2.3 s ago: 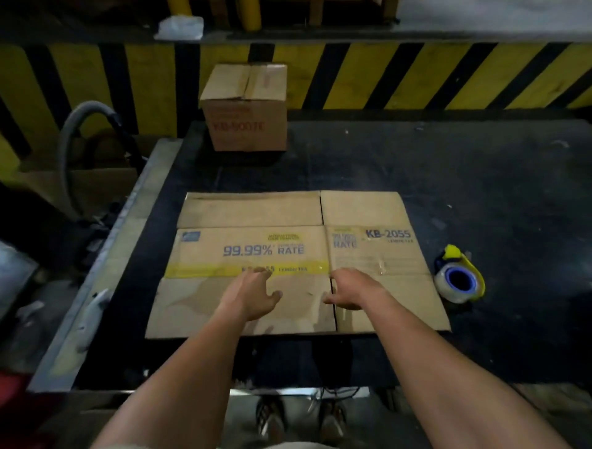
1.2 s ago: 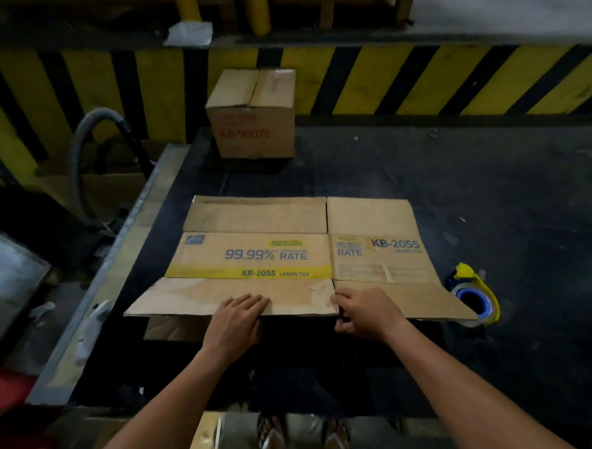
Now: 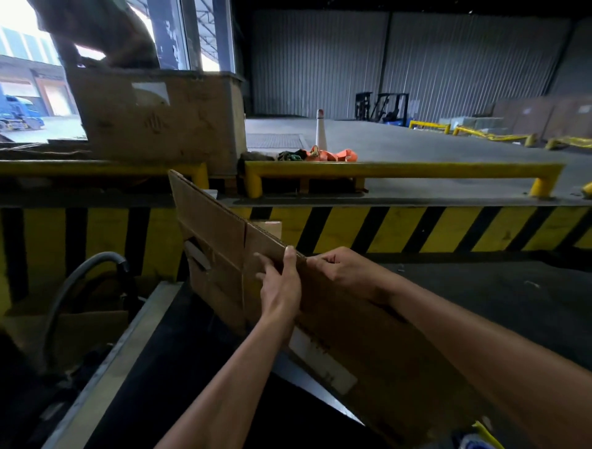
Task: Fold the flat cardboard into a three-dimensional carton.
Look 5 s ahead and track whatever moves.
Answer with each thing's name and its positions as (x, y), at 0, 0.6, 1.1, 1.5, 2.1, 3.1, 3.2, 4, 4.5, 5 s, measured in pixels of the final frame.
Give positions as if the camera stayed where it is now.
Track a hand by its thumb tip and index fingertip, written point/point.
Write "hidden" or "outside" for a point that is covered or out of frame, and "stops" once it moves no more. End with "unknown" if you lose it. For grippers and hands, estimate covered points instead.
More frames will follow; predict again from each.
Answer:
large brown KB-2055 cardboard carton: (310, 310) (298, 325) (282, 332) (268, 335) (273, 343) (286, 326) (289, 328) (287, 334) (284, 312) (290, 322)
left hand: (288, 245)/(259, 250) (281, 257)/(261, 263) (268, 286)/(255, 288) (254, 298)/(241, 296) (285, 330)/(238, 298) (209, 253)/(213, 250) (212, 253)/(217, 252) (216, 288)/(228, 272) (225, 285)/(228, 252) (212, 273)/(216, 249)
right hand: (310, 257)/(303, 276) (297, 273)/(287, 277) (291, 290)/(283, 293) (276, 300)/(266, 289) (292, 320)/(275, 300) (370, 279)/(354, 264) (376, 284)/(358, 267) (375, 278)/(366, 268) (352, 260)/(355, 253) (368, 284)/(354, 246)

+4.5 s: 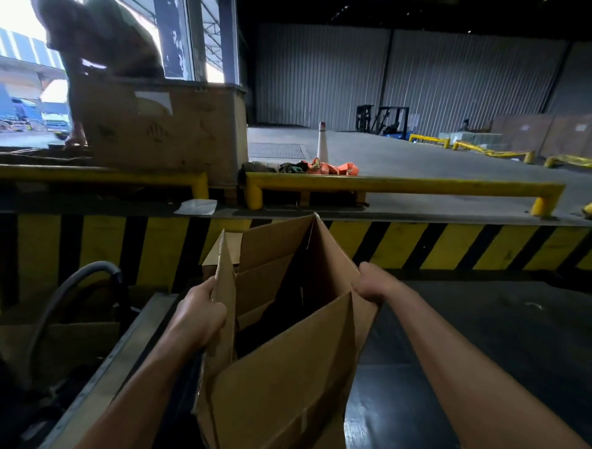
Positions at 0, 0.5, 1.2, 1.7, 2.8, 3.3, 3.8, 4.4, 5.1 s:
large brown KB-2055 cardboard carton: (282, 338) (288, 350) (263, 367) (275, 371) (270, 396) (276, 392) (271, 396) (265, 409) (266, 382)
left hand: (221, 310)/(225, 273) (208, 294)/(213, 268) (190, 318)/(199, 276) (188, 312)/(178, 269) (191, 339)/(195, 290) (188, 335)/(184, 282) (181, 335)/(181, 286) (189, 327)/(202, 295) (200, 320)/(200, 267)
right hand: (354, 283)/(357, 275) (372, 311)/(357, 270) (348, 327)/(347, 280) (347, 313)/(338, 262) (354, 335)/(350, 278) (355, 340)/(351, 280) (367, 332)/(362, 278) (253, 433)/(274, 382) (264, 267)/(279, 239)

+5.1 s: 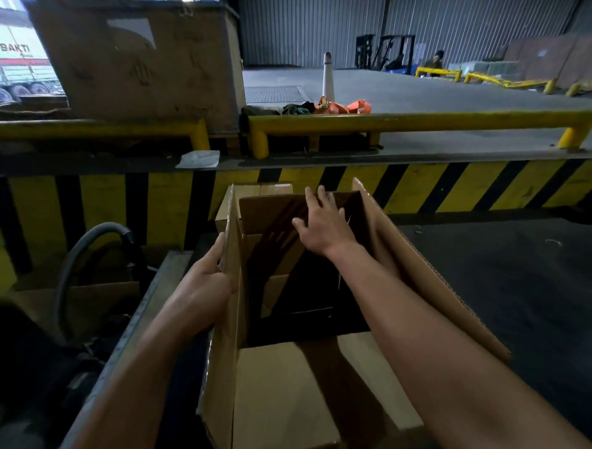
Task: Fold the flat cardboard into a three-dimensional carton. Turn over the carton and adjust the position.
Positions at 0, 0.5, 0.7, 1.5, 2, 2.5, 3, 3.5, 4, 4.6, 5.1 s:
large brown KB-2055 cardboard carton: (314, 333) (304, 331) (303, 327) (323, 358) (321, 373) (325, 369) (328, 344) (333, 334) (316, 340) (332, 345) (335, 353)
left hand: (241, 276)/(233, 218) (238, 277)/(228, 223) (232, 275)/(220, 222) (247, 275)/(238, 224) (287, 281)/(270, 232) (303, 312)/(300, 296) (303, 257)/(288, 235) (288, 252)/(261, 234) (233, 297)/(198, 290) (240, 313)/(204, 304) (239, 316)/(202, 295)
right hand: (295, 216)/(308, 185) (291, 253)/(297, 253) (290, 261)/(296, 244) (353, 292)/(351, 278) (333, 330)/(337, 299) (304, 368)/(337, 319) (339, 383)/(431, 362) (393, 360)/(464, 345) (413, 308)/(430, 281) (430, 300)/(433, 277) (430, 305)/(436, 282)

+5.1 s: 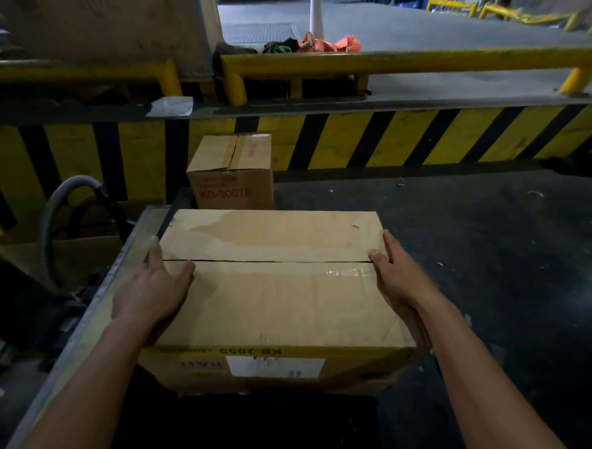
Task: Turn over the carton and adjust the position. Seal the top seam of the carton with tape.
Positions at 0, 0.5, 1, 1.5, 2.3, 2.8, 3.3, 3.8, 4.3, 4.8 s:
large brown KB-2055 cardboard carton: (276, 292) (267, 285) (283, 289) (309, 287) (262, 288) (273, 300) (266, 288) (261, 276) stops
yellow and blue tape dispenser: (462, 346) (462, 346) (462, 346) (462, 344) (476, 258) (276, 219) (199, 231) (182, 227) (177, 226) (173, 225)
left hand: (188, 259)/(152, 241) (330, 257)/(320, 229) (368, 269)/(358, 240) (363, 270)/(355, 240) (355, 265)/(346, 240) (216, 259)/(208, 236) (157, 261)/(158, 237) (145, 217)/(164, 229) (155, 233)/(162, 231) (151, 232)/(155, 232)
right hand: (376, 248)/(387, 227) (379, 251)/(387, 232) (438, 315)/(447, 314) (465, 362)/(485, 347) (470, 247)/(478, 226) (267, 212)/(282, 185) (189, 232)/(204, 204) (179, 233)/(190, 203) (176, 233)/(186, 200) (174, 232)/(177, 198)

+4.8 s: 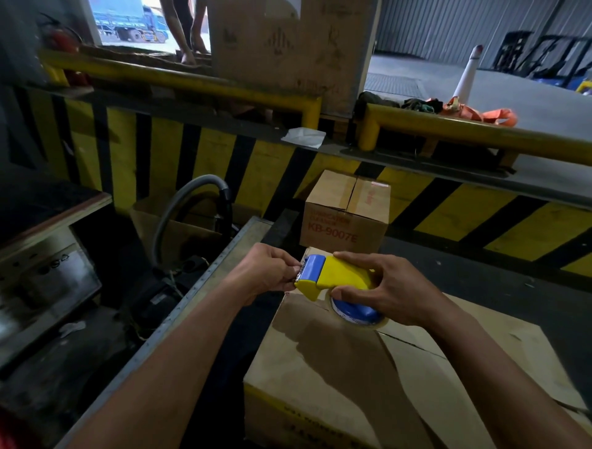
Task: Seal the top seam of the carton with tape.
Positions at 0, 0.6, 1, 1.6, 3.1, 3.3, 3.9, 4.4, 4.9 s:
large brown KB-2055 cardboard carton: (402, 370) (402, 370) (402, 370) (402, 370) (405, 368) (408, 374) (411, 378) (415, 385) (419, 391)
yellow and blue tape dispenser: (342, 285) (351, 295) (359, 302) (355, 302) (367, 299) (371, 305) (376, 308) (397, 327) (395, 343)
left hand: (295, 269)/(298, 270) (280, 274)/(284, 276) (271, 278)/(278, 276) (280, 283)/(279, 285) (298, 298)/(296, 279) (298, 298)/(297, 278) (315, 316)/(305, 282) (317, 319)/(306, 285) (320, 317)/(312, 285)
right hand: (338, 291)/(336, 248) (344, 298)/(339, 257) (350, 303)/(344, 261) (341, 302)/(340, 263) (354, 299)/(347, 263) (352, 306)/(349, 269) (359, 309)/(354, 271) (377, 326)/(373, 282) (373, 339)/(375, 295)

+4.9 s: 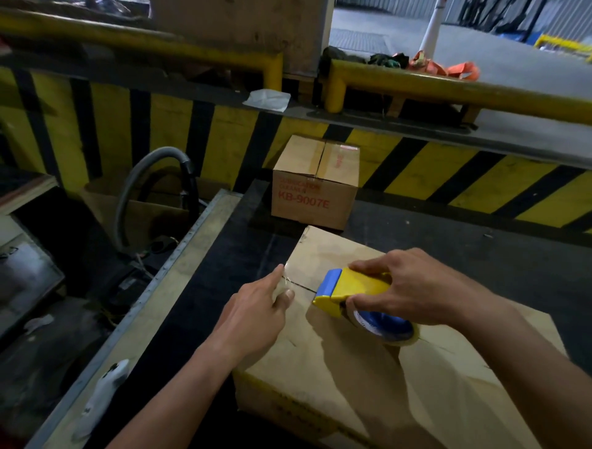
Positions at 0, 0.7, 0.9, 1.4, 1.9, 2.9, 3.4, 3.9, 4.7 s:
large brown KB-2055 cardboard carton: (388, 343) (395, 350) (400, 349) (413, 359) (421, 368) (437, 378) (441, 388) (432, 381) (431, 371)
yellow and blue tape dispenser: (364, 302) (388, 299) (385, 304) (409, 311) (448, 336) (516, 365) (584, 397) outside outside
left hand: (290, 285)/(281, 253) (313, 305)/(313, 270) (318, 303)/(316, 266) (347, 315)/(342, 275) (382, 330)/(379, 286) (452, 371)/(419, 313) (445, 357)/(423, 310) (489, 388)/(465, 334) (569, 425)/(533, 361)
right hand: (342, 300)/(344, 258) (371, 299)/(364, 258) (366, 301)/(360, 261) (389, 310)/(379, 268) (424, 331)/(412, 285) (499, 363)/(472, 308) (564, 394)/(526, 333) outside/(565, 339) outside

